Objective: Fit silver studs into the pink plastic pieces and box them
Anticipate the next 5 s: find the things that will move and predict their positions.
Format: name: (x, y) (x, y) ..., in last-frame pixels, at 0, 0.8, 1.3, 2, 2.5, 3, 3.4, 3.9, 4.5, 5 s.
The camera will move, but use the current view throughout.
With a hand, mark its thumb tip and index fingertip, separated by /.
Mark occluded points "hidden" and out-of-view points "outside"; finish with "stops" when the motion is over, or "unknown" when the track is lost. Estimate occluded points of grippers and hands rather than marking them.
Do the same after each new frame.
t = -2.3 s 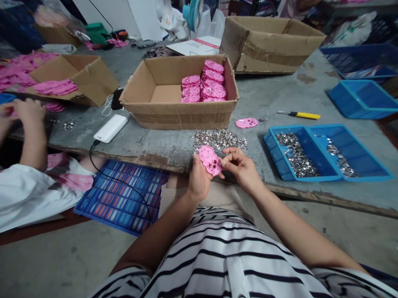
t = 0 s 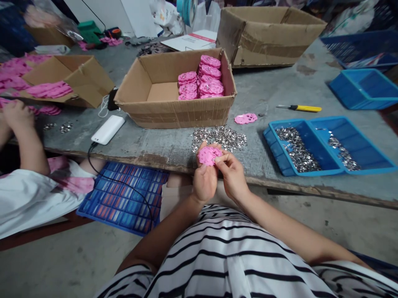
pink plastic piece: (210, 155) (219, 156) (219, 157) (219, 157) (220, 159) (221, 158) (216, 159) (212, 161) (204, 156) (206, 160)
left hand: (208, 161)/(209, 142) (222, 160)/(216, 149) (224, 160)/(219, 149) (225, 161)/(220, 150) (225, 160)/(220, 150) (226, 160)/(221, 151) (224, 160)/(219, 148) (228, 161)/(220, 156) (220, 161)/(209, 156) (207, 151)/(208, 152)
right hand: (214, 159)/(219, 165) (278, 142)/(270, 143) (278, 146)/(274, 146) (291, 140)/(286, 141) (332, 128)/(325, 132) (320, 137)/(316, 141) (266, 139)/(267, 142) (223, 159)/(224, 164) (216, 162)/(218, 165) (219, 156)/(223, 161)

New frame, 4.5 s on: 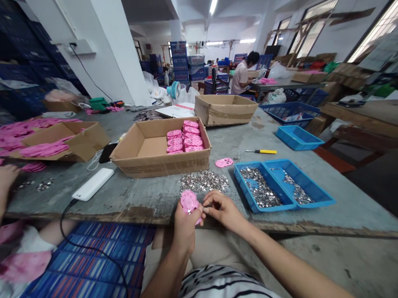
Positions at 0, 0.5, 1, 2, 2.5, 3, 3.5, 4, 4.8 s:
pink plastic piece: (190, 203) (192, 207) (195, 208) (199, 209) (198, 210) (195, 209) (197, 209) (194, 210) (191, 205)
left hand: (205, 207)/(194, 203) (192, 198)/(194, 198) (188, 196)/(195, 198) (191, 197)/(199, 201) (206, 214)/(200, 204) (203, 213)/(198, 204) (208, 211)/(200, 203) (209, 212)/(199, 206) (180, 196)/(194, 195)
right hand: (201, 209)/(204, 211) (203, 202)/(207, 206) (199, 207)/(205, 217) (212, 195)/(216, 194) (252, 189)/(252, 191) (258, 185)/(256, 187) (230, 183)/(233, 187) (203, 210)/(208, 213) (198, 205)/(205, 211)

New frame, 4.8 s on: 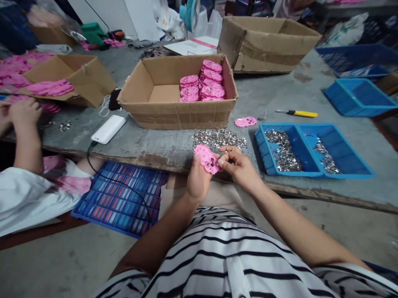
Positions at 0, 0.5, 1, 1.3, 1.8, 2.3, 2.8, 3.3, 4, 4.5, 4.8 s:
pink plastic piece: (207, 159) (208, 157) (209, 157) (210, 157) (207, 160) (211, 162) (213, 164) stops
left hand: (197, 149)/(211, 149) (191, 154)/(207, 140) (192, 156)/(206, 140) (192, 157)/(209, 141) (217, 163)/(210, 153) (221, 166)/(215, 157) (222, 168)/(217, 159) (223, 169)/(217, 160) (221, 169)/(216, 160) (232, 170)/(221, 163) (232, 171)/(220, 164)
right hand: (215, 159)/(220, 166) (213, 159)/(218, 166) (214, 159)/(218, 166) (216, 161)/(218, 164) (312, 129)/(315, 126) (320, 147)/(316, 148) (314, 148)/(311, 147) (309, 150)/(308, 149) (322, 144)/(316, 145) (228, 174)/(232, 176) (224, 173)/(228, 175)

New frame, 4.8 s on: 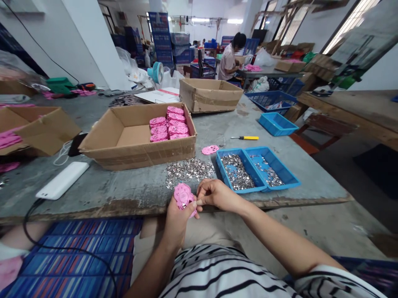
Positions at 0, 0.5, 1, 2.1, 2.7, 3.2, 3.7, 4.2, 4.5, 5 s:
pink plastic piece: (184, 198) (181, 196) (181, 193) (189, 199) (190, 201) (191, 202) (190, 200) (181, 189) (150, 132) (176, 107)
left hand: (200, 200)/(190, 195) (195, 200)/(187, 195) (194, 200)/(186, 193) (190, 201)/(194, 184) (191, 200)/(194, 188) (192, 202)/(195, 190) (197, 203)/(195, 189) (188, 195)/(186, 185) (159, 143)/(155, 128) (173, 111)/(172, 104)
right hand: (195, 203)/(199, 204) (187, 202)/(197, 202) (189, 197)/(196, 201) (191, 197)/(199, 204) (189, 198)/(200, 206) (189, 202)/(199, 205) (193, 193)/(194, 193) (191, 185)/(191, 189) (171, 191)/(172, 197) (174, 203)/(175, 205)

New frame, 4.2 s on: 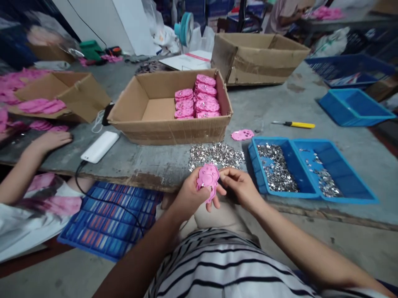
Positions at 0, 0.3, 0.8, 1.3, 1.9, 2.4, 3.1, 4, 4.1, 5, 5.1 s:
pink plastic piece: (208, 180) (180, 110) (208, 78) stops
pink plastic piece: (243, 134) (243, 134) (243, 134) (243, 134) (243, 134) (243, 134) (247, 138) (217, 179) (217, 175) (211, 169) (210, 169)
left hand: (216, 188)/(213, 175) (190, 123)/(185, 103) (205, 82)/(204, 72) (204, 78)/(204, 72) (204, 70)/(202, 67) (253, 123)/(265, 116) (246, 142)/(243, 138) (210, 169)/(211, 174) (220, 172)/(215, 163) (220, 171)/(214, 168) (221, 173)/(214, 168)
right hand: (219, 175)/(218, 179) (196, 178)/(195, 183) (197, 190)/(198, 192) (198, 187)/(200, 191) (197, 189)/(195, 190) (196, 187)/(196, 189) (198, 182)/(196, 185) (217, 188)/(214, 185) (221, 186)/(218, 191) (249, 166)/(247, 162) (247, 163)/(245, 161)

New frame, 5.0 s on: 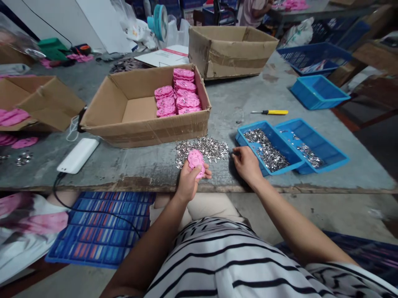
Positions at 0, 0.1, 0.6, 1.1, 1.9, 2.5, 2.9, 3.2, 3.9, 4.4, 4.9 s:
left hand: (204, 164)/(199, 161) (205, 165)/(199, 162) (205, 165)/(201, 161) (207, 166)/(201, 162) (207, 168)/(200, 164) (207, 167)/(201, 163) (207, 167)/(201, 164) (208, 168)/(201, 163) (207, 168)/(198, 162) (193, 160)/(199, 158) (206, 182)/(196, 162)
right hand: (233, 155)/(231, 152) (231, 153)/(229, 151) (233, 154)/(231, 156) (232, 155)/(234, 157) (231, 151)/(229, 152) (229, 153)/(226, 154) (230, 147)/(229, 150) (213, 157)/(220, 159) (205, 165)/(212, 168) (208, 165)/(214, 168) (204, 171)/(208, 176)

